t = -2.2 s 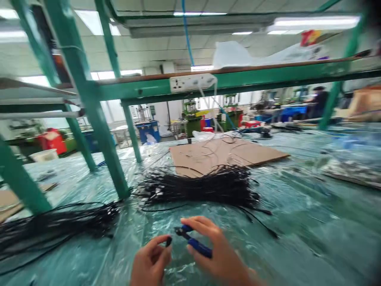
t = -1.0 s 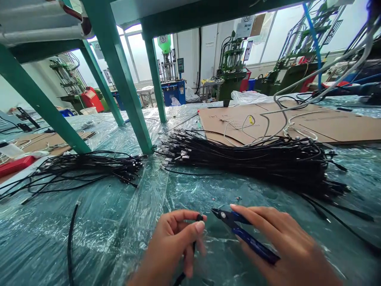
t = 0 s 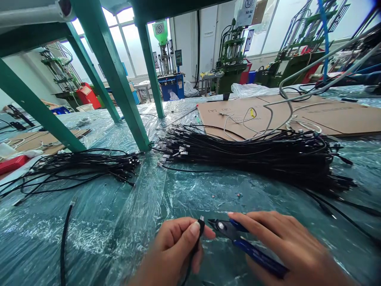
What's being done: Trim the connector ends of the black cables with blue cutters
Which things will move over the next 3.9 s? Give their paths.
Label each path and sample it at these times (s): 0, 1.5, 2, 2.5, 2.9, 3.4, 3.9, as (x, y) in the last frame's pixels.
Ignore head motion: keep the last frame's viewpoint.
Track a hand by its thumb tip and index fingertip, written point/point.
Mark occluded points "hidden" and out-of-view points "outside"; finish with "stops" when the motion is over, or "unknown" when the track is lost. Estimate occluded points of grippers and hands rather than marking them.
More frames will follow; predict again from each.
left hand: (205, 217)/(215, 239) (212, 219)/(209, 255) (211, 219)/(197, 262) (212, 221)/(199, 260) (212, 220)/(215, 247) (211, 220)/(198, 257) (213, 222)/(213, 255)

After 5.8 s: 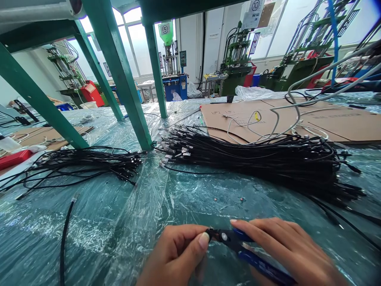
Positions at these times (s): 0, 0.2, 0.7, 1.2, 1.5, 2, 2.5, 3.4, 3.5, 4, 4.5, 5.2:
left hand: (212, 229)/(221, 239) (217, 229)/(221, 254) (211, 231)/(207, 271) (211, 230)/(206, 274) (211, 232)/(209, 273) (213, 233)/(223, 264) (212, 233)/(226, 257) (213, 232)/(225, 241) (213, 231)/(224, 240) (213, 233)/(221, 239) (215, 234)/(218, 237) (216, 232)/(217, 234)
right hand: (258, 240)/(237, 225) (254, 242)/(235, 228) (256, 244)/(238, 224) (251, 244)/(235, 225) (251, 243)/(234, 227) (254, 243)/(236, 225) (253, 242)/(236, 226) (256, 243)/(236, 226) (256, 245)/(236, 228) (256, 243)/(237, 228) stops

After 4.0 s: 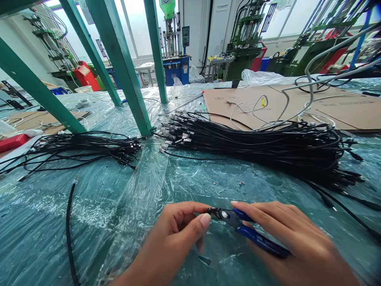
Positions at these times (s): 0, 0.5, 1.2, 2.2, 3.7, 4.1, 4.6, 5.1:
left hand: (212, 212)/(219, 217) (215, 212)/(217, 216) (215, 211)/(216, 213) (214, 213)/(215, 214) (209, 205)/(221, 225) (210, 205)/(219, 228) (206, 207)/(219, 228) (206, 206)/(218, 230)

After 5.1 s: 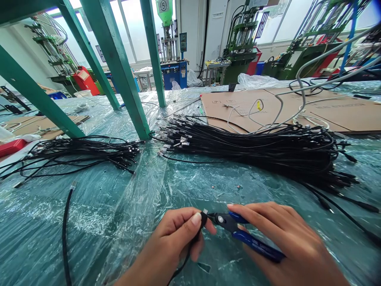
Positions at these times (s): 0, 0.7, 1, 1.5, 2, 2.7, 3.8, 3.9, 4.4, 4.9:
blue-handled cutters: (239, 233) (247, 225) (239, 235) (236, 236) (236, 236) (238, 234) (236, 235) (234, 235) stops
left hand: (203, 211)/(216, 235) (218, 222)/(208, 229) (213, 224)/(198, 226) (209, 219)/(198, 223) (211, 221)/(198, 224) (211, 221)/(199, 226) (210, 223)/(198, 225) (209, 224)/(199, 229) stops
right hand: (250, 224)/(232, 209) (256, 222)/(241, 203) (248, 227)/(232, 210) (247, 227)/(231, 213) (246, 226)/(230, 213) (245, 226)/(232, 212) (246, 223)/(230, 210) (247, 224)/(229, 212) stops

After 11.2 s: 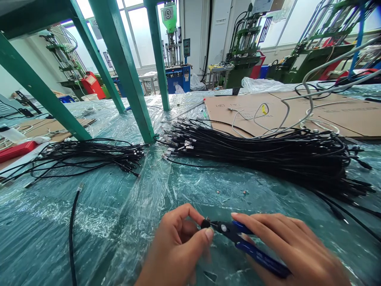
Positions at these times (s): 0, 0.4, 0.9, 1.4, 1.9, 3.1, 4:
blue-handled cutters: (242, 242) (240, 242) (247, 242) (246, 231) (248, 232) (244, 242) (248, 239)
left hand: (215, 225)/(205, 232) (215, 227)/(205, 234) (215, 226)/(205, 233) (216, 223)/(213, 229) stops
right hand: (255, 229)/(238, 218) (255, 232)/(236, 220) (249, 237)/(239, 219) (258, 227)/(243, 209) (259, 229)/(244, 210) (254, 232)/(236, 218) (257, 231)/(241, 217)

